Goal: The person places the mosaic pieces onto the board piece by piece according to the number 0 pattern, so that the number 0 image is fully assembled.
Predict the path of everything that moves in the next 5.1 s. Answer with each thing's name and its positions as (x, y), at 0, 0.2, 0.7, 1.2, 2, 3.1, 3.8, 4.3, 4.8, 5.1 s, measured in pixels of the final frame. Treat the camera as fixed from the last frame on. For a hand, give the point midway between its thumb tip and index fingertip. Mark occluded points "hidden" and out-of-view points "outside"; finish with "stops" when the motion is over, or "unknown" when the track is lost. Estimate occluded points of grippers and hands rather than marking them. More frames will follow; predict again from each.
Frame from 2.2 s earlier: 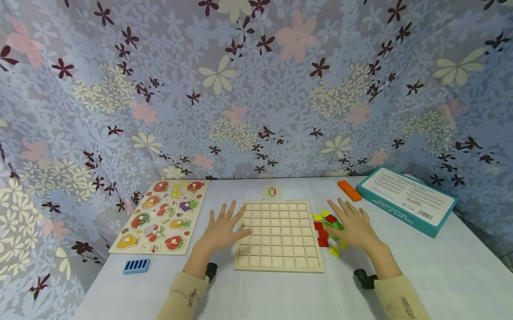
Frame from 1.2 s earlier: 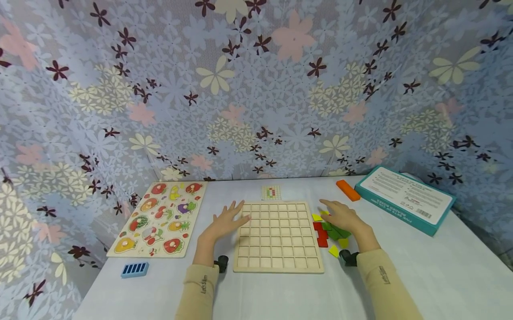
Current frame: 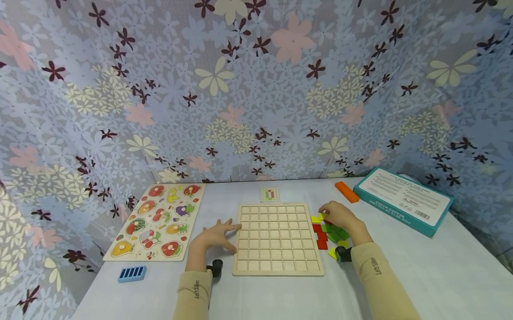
yellow mosaic piece: (321, 216) (321, 216) (322, 216) (323, 216) (309, 208) (301, 206) (291, 209) (283, 211) (273, 210) (269, 212)
right hand: (328, 216) (328, 216) (327, 217) (328, 217) (313, 207) (305, 203) (296, 204) (289, 206) (278, 206) (276, 208)

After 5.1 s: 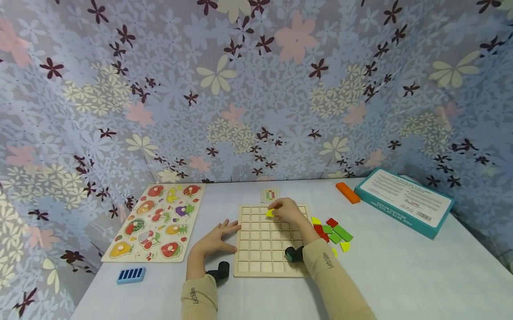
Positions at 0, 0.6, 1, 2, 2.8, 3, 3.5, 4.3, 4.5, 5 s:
right hand: (277, 209) (272, 211) (270, 214) (279, 209) (313, 209) (317, 209) (320, 216) (320, 220) (319, 220) (317, 214)

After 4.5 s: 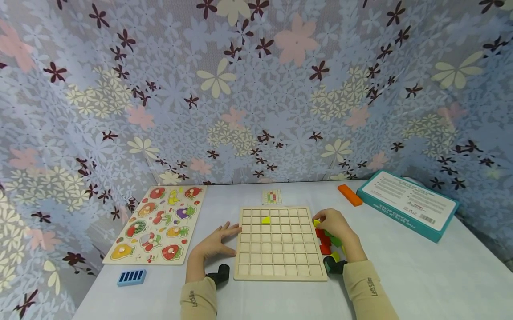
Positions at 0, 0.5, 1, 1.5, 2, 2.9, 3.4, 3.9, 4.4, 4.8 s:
yellow mosaic piece: (316, 223) (313, 217) (304, 217) (289, 218) (286, 220) stops
right hand: (320, 223) (319, 216) (310, 215) (297, 215) (294, 217) (292, 219) (292, 218) (308, 218) (323, 222) (330, 224)

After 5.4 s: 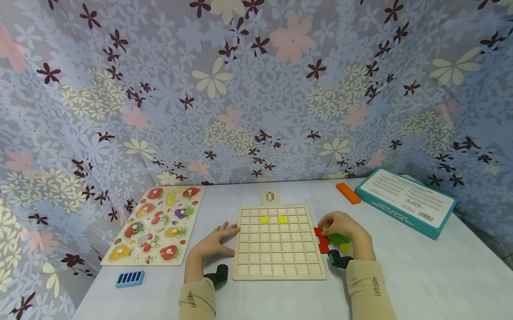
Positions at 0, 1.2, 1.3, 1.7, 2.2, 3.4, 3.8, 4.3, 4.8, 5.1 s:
red square mosaic piece: (318, 231) (319, 218) (319, 215) (313, 213) (303, 214) (276, 213) (274, 215) (274, 219) stops
right hand: (326, 230) (325, 219) (325, 216) (319, 212) (308, 210) (283, 209) stops

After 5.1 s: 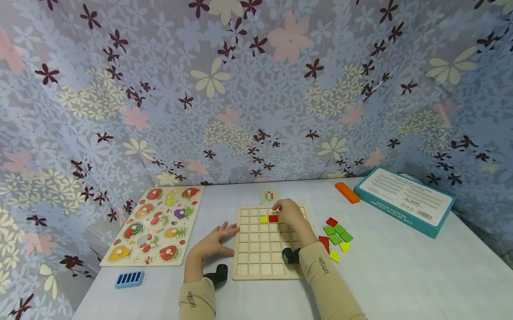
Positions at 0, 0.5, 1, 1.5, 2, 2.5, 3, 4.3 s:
red square mosaic piece: (331, 222) (331, 222) (331, 222) (331, 222) (331, 222) (331, 222) (331, 221) (312, 212)
right hand: (281, 211) (285, 208) (299, 208) (312, 209) (326, 211) (335, 214) (337, 219) (319, 210)

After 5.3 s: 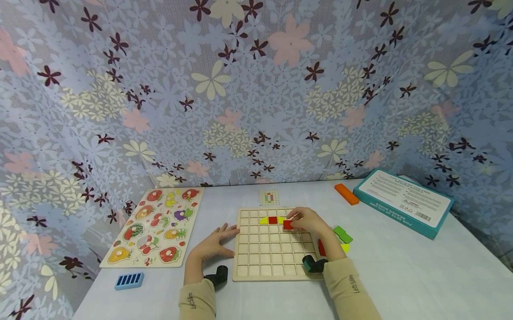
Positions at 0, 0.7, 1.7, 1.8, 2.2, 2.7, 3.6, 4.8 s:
right hand: (295, 220) (292, 224) (293, 226) (294, 227) (294, 227) (302, 224) (324, 225) (328, 241)

